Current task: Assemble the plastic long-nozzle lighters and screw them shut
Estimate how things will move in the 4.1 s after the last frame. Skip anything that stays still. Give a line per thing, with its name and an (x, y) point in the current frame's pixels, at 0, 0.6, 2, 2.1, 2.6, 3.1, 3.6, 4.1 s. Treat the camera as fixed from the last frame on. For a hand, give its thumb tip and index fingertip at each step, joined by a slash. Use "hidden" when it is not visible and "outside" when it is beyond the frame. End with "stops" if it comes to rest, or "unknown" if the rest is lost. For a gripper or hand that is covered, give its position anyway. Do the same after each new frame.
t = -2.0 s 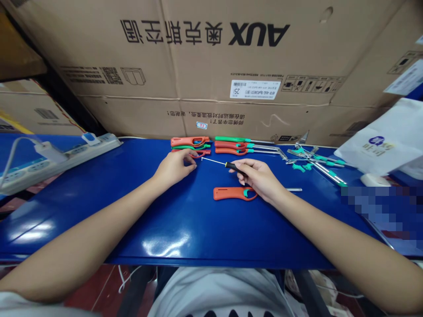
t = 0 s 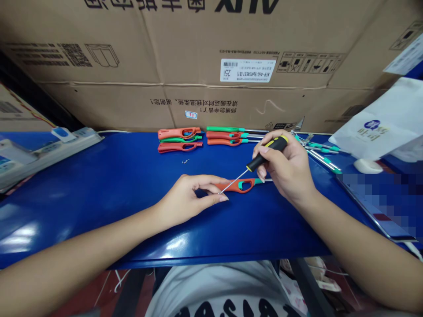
black and yellow screwdriver: (256, 162) (254, 165) (258, 160) (258, 159) (245, 177) (243, 180) (242, 184) (242, 185)
orange long-nozzle lighter: (239, 185) (239, 185) (235, 182) (235, 184) (237, 199) (236, 201) (234, 203) (233, 205)
small silver screw: (221, 193) (220, 195) (226, 188) (226, 187) (224, 208) (225, 212) (225, 211) hidden
left hand: (228, 199)/(232, 184) (227, 200)/(232, 186) (214, 186)/(221, 170) (216, 190)/(222, 175) (231, 226)/(239, 195) (230, 226)/(240, 204) (230, 226)/(237, 206) (230, 225)/(232, 211)
right hand: (256, 147)/(265, 145) (252, 150)/(262, 148) (260, 154)/(273, 122) (259, 154)/(273, 121) (237, 179)/(257, 150) (236, 188)/(253, 156) (235, 194)/(250, 161) (235, 198)/(249, 165)

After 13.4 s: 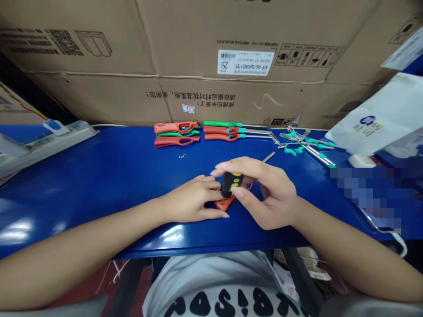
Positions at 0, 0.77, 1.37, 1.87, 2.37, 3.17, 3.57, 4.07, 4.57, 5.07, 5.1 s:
black and yellow screwdriver: (229, 185) (247, 166) (268, 152) (283, 160) (279, 155) (269, 150) stops
orange long-nozzle lighter: (229, 200) (231, 190) (232, 183) (223, 175) (225, 120) (230, 124) (228, 123) (229, 124) (231, 125) (233, 127) (234, 127)
right hand: (233, 193)/(220, 172) (247, 167)/(249, 141) (272, 158)/(263, 150) (279, 163)/(277, 157) (278, 162)/(275, 159) (268, 162)/(266, 154) stops

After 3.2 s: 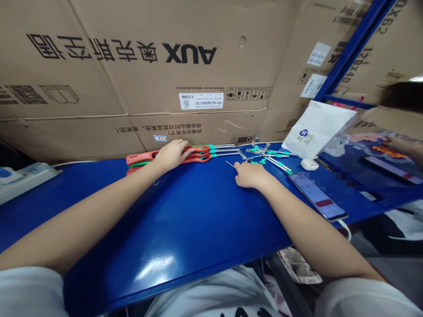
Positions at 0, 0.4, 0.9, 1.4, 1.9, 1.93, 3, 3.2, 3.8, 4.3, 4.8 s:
black and yellow screwdriver: (235, 167) (234, 167) (233, 167) (233, 167) (234, 167) (233, 168) hidden hidden (252, 176) stops
red lighter shell half: (134, 170) (134, 170) (134, 170) (134, 170) (134, 170) (134, 170) (144, 170) (142, 171) (169, 203) (183, 202) (188, 195)
red lighter shell half: (138, 176) (138, 176) (138, 176) (138, 176) (138, 176) (138, 176) (144, 174) (141, 176) (175, 206) (183, 209) (168, 206)
left hand: (192, 150)/(189, 151) (191, 150)/(189, 150) (196, 156)/(197, 150) (197, 158)/(196, 149) (201, 164)/(201, 151) (201, 165)/(202, 152) (144, 175)/(144, 167) (146, 176)/(143, 173) (183, 202)/(184, 196) (189, 214)/(196, 196) (188, 208)/(193, 186)
right hand: (237, 177)/(236, 170) (238, 177)/(237, 170) (237, 177)/(237, 170) (238, 177)/(236, 170) (238, 177)/(237, 170) (238, 176)/(237, 170) (236, 169)/(235, 163) (222, 176)/(219, 171) (204, 205)/(208, 194) (209, 204)/(211, 203) (217, 183)/(215, 186)

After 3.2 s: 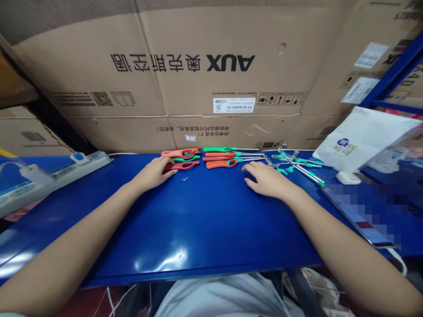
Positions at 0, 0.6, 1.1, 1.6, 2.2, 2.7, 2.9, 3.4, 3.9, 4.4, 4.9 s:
red lighter shell half: (180, 165) (217, 193) (221, 196) (229, 191) (225, 213) (225, 210) (224, 209) (224, 209) (228, 208) (229, 209) (226, 207)
red lighter shell half: (180, 168) (217, 197) (219, 204) (207, 198) (218, 192) (221, 193) (222, 193) (222, 194) (226, 192) (227, 193) (223, 191)
igniter assembly with white wires: hidden hidden hidden hidden hidden hidden hidden hidden hidden (288, 157) (256, 146)
left hand: (177, 170)/(174, 167) (211, 197)/(211, 192) (214, 209)/(222, 194) (213, 203)/(219, 184) (215, 202)/(224, 194) (214, 205)/(222, 201) (213, 203)/(222, 202) (214, 203)/(222, 201) (215, 218)/(227, 206) (215, 217)/(229, 206) (213, 215)/(228, 206)
right hand: (247, 178)/(243, 172) (230, 203)/(234, 194) (235, 203)/(236, 203) (244, 184)/(241, 187) (236, 202)/(228, 194) (238, 203)/(237, 203) (238, 203)/(237, 202) (236, 200)/(235, 198) (292, 163)/(292, 155) (295, 165)/(292, 160) (271, 150)/(266, 148)

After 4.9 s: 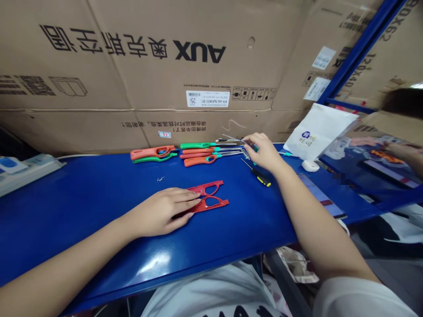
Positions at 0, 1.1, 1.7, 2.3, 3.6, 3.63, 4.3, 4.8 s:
red lighter shell half: (202, 205) (193, 205) stops
red lighter shell half: (200, 189) (191, 189) stops
igniter assembly with white wires: (233, 142) (196, 186) (195, 196) (198, 198) (202, 201) (202, 201) (196, 190) (201, 199)
left hand: (191, 214)/(206, 203) (183, 194)/(190, 186) (187, 200)/(192, 194) (188, 205)/(196, 198) (190, 216)/(199, 211) (190, 217)/(199, 211) (184, 191)/(188, 185) (188, 199)/(194, 197)
right hand: (246, 145)/(242, 143) (205, 188)/(217, 187) (205, 193)/(214, 195) (208, 199)/(222, 197) (208, 201)/(223, 200) (208, 201)/(223, 200) (211, 192)/(215, 197) (223, 199)/(220, 201)

